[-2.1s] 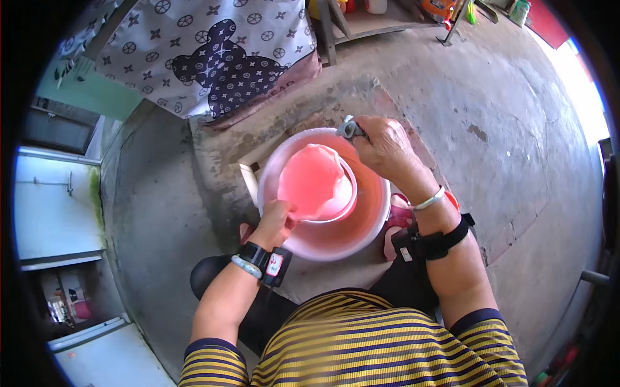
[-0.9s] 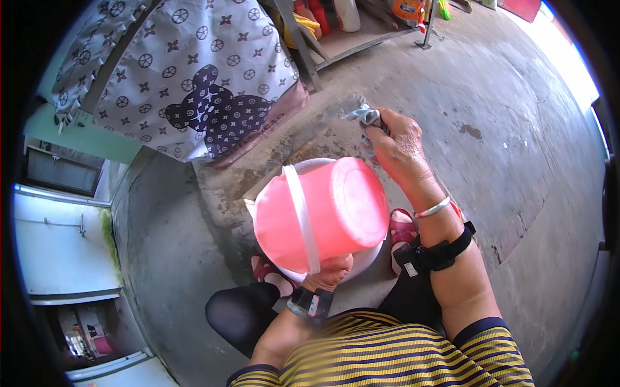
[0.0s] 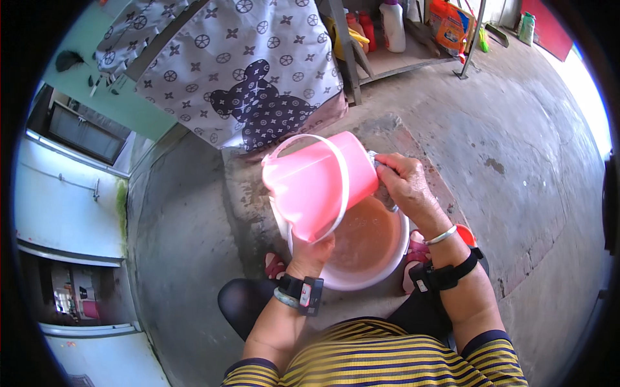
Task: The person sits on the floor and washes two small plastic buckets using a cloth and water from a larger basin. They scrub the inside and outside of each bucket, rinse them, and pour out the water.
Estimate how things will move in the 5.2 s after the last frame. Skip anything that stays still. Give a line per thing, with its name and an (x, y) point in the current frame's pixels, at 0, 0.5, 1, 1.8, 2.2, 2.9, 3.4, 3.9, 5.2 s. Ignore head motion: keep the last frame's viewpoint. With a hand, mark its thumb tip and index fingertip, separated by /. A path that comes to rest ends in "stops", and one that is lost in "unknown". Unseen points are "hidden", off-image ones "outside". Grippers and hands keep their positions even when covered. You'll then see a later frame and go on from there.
pink scalloped bucket with cartoon face: (320, 184) (331, 196) (333, 196) (230, 203) (286, 208) (273, 234) (294, 209) (324, 226) (307, 189)
grey-blue cloth: (380, 179) (384, 176) (377, 170) (362, 200) (344, 241) (349, 259) (330, 198) hidden (358, 190)
left hand: (305, 210)/(311, 209) (312, 229)/(316, 217) (309, 221)/(312, 207) (213, 238)/(209, 216) (252, 234)/(253, 216) (232, 240)/(256, 220) (259, 215)/(269, 188) (289, 216)/(302, 196) (275, 195)/(279, 180)
right hand: (382, 167)/(373, 162) (387, 163)/(379, 158) (377, 168)/(366, 163) (356, 181)/(351, 186) (321, 210)/(318, 212) (316, 234)/(310, 238) (342, 185)/(326, 178) (321, 256)/(310, 230) (366, 170)/(356, 171)

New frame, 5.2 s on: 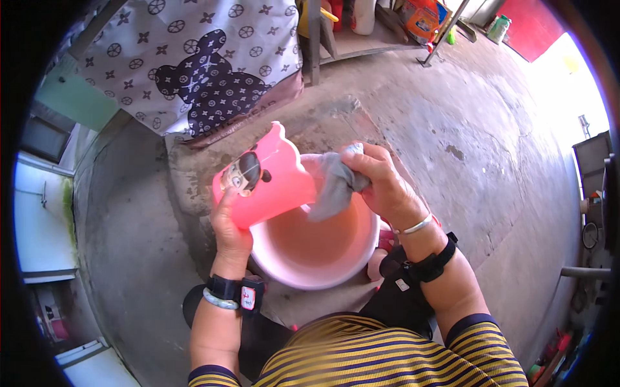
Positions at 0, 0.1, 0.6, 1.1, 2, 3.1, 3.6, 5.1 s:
pink scalloped bucket with cartoon face: (265, 180) (265, 176) (262, 167) (265, 160) (260, 163) (304, 138) (415, 166) (416, 155)
grey-blue cloth: (335, 182) (340, 181) (322, 195) (326, 198) (325, 195) (362, 161) (437, 191) (416, 179)
left hand: (229, 189)/(231, 171) (234, 185)/(230, 168) (243, 182)/(215, 171) (273, 197)/(209, 168) (251, 194)/(210, 170) (264, 207)/(219, 168) (264, 208)/(236, 173) (270, 208)/(249, 178)
right hand: (347, 159)/(330, 159) (345, 170)/(327, 159) (311, 178)/(304, 165) (317, 168)/(312, 169) (319, 175)/(311, 170) (360, 141)/(355, 141) (440, 173)/(438, 175) (414, 179)/(414, 173)

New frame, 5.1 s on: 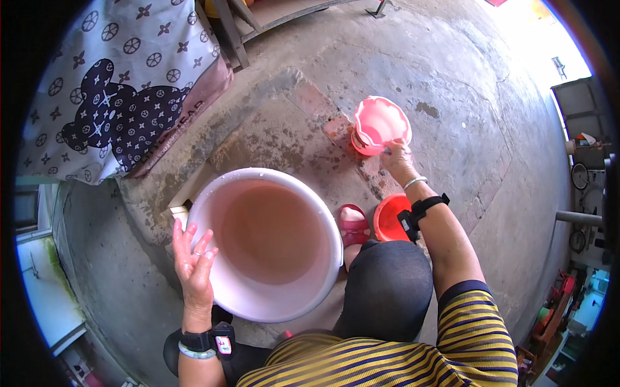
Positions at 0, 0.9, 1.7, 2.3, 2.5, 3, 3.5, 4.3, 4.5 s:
orange-red bucket with pale printed sides: (392, 219) (392, 219) (398, 214) (416, 190) (372, 197) (205, 279) (195, 261) (188, 258) (186, 243)
grey-blue cloth: (386, 153) (396, 199) hidden hidden (443, 193) (272, 254) (255, 231) (231, 244) (216, 257)
left hand: (207, 252)/(178, 218) (206, 256)/(179, 222) (213, 257)/(188, 220) (220, 262)/(194, 220) (232, 263)/(208, 220) (202, 285)/(194, 251) (182, 268)/(178, 246) (222, 272)/(198, 243) (193, 263)/(181, 239)
right hand: (383, 153)/(382, 145) (403, 205)/(401, 199) (390, 235)/(391, 228) (419, 205)/(418, 199) (425, 209)/(407, 182) (242, 231)/(228, 215) (231, 201)/(214, 199) (215, 215)/(209, 225) (208, 235)/(204, 233)

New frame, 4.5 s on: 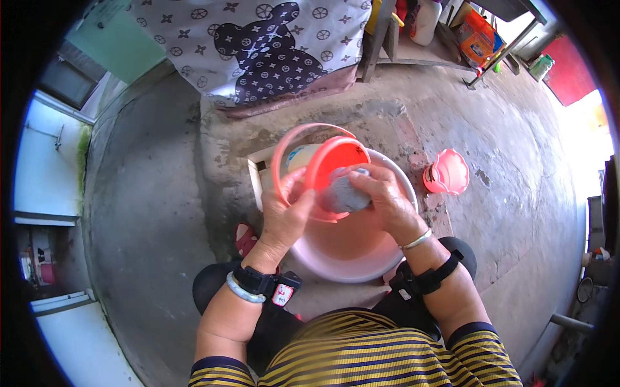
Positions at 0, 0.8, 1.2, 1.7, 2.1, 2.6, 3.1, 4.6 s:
orange-red bucket with pale printed sides: (327, 169) (276, 168) (325, 188) (337, 197) (352, 220) (344, 180) (284, 153) (245, 127)
grey-blue cloth: (344, 192) (339, 219) (343, 241) (362, 243) (371, 234) (408, 156) hidden (237, 122)
left hand: (309, 192)/(307, 169) (249, 183)/(244, 164) (307, 200)/(307, 178) (347, 216)/(349, 201) (344, 215)/(348, 208) (307, 186)/(311, 166) (262, 172)/(260, 154) (214, 159)/(241, 145)
right hand: (356, 170)/(340, 171) (344, 220)/(345, 217) (349, 250)/(342, 247) (371, 249)/(371, 248) (376, 240)/(380, 239) (417, 163)/(408, 159) (269, 178)/(282, 175) (229, 150)/(234, 146)

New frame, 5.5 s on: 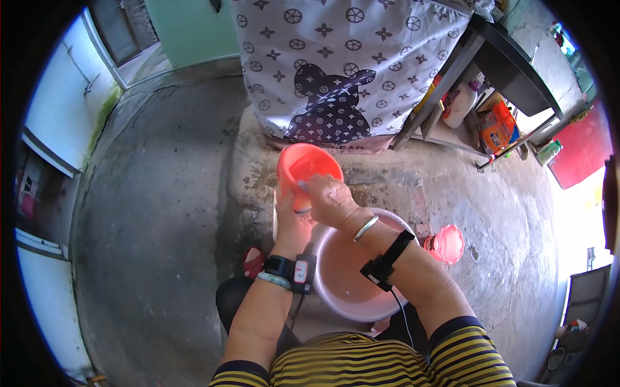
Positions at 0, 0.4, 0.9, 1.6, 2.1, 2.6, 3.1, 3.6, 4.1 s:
orange-red bucket with pale printed sides: (309, 172) (299, 182) (308, 190) (329, 206) (322, 203) (293, 189) (296, 193) (322, 203) (324, 195)
grey-blue cloth: (302, 187) (290, 208) hidden hidden hidden (304, 212) (310, 209) (329, 169) (297, 199)
left hand: (287, 185)/(298, 180) (287, 192)/(301, 190) (298, 208)/(286, 182) (315, 212)/(310, 193) (303, 204)/(305, 195) (287, 203)/(294, 194) (296, 215)/(295, 200) (319, 223)/(307, 194) (321, 220)/(311, 192)
right hand: (312, 204)/(308, 191) (298, 221)/(296, 210) (317, 224)/(311, 219) (305, 223)/(307, 221) (304, 219)/(308, 223) (320, 231)/(312, 225) (313, 228)/(306, 220) (326, 176)/(332, 164) (309, 210)/(296, 204)

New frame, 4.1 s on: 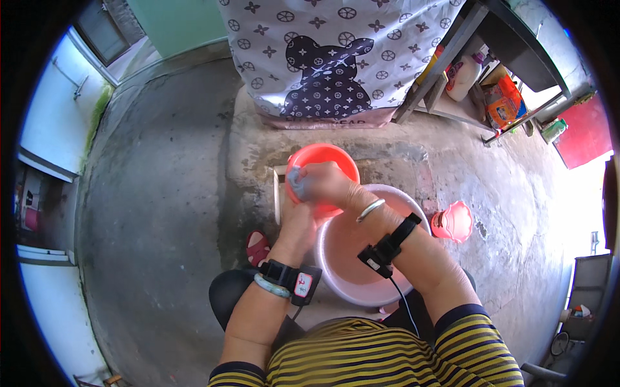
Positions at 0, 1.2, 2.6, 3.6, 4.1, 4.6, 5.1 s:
orange-red bucket with pale printed sides: (324, 174) (309, 188) (301, 166) (318, 168) (291, 156) (308, 172) (295, 145)
grey-blue cloth: (295, 180) (303, 200) hidden hidden (302, 178) (278, 139) (281, 189)
left hand: (322, 201)/(309, 171) (304, 212)/(297, 176) (291, 197)/(280, 156) (307, 198)/(297, 159) (289, 185)/(271, 151) (303, 191)/(293, 156) (263, 169)/(274, 157)

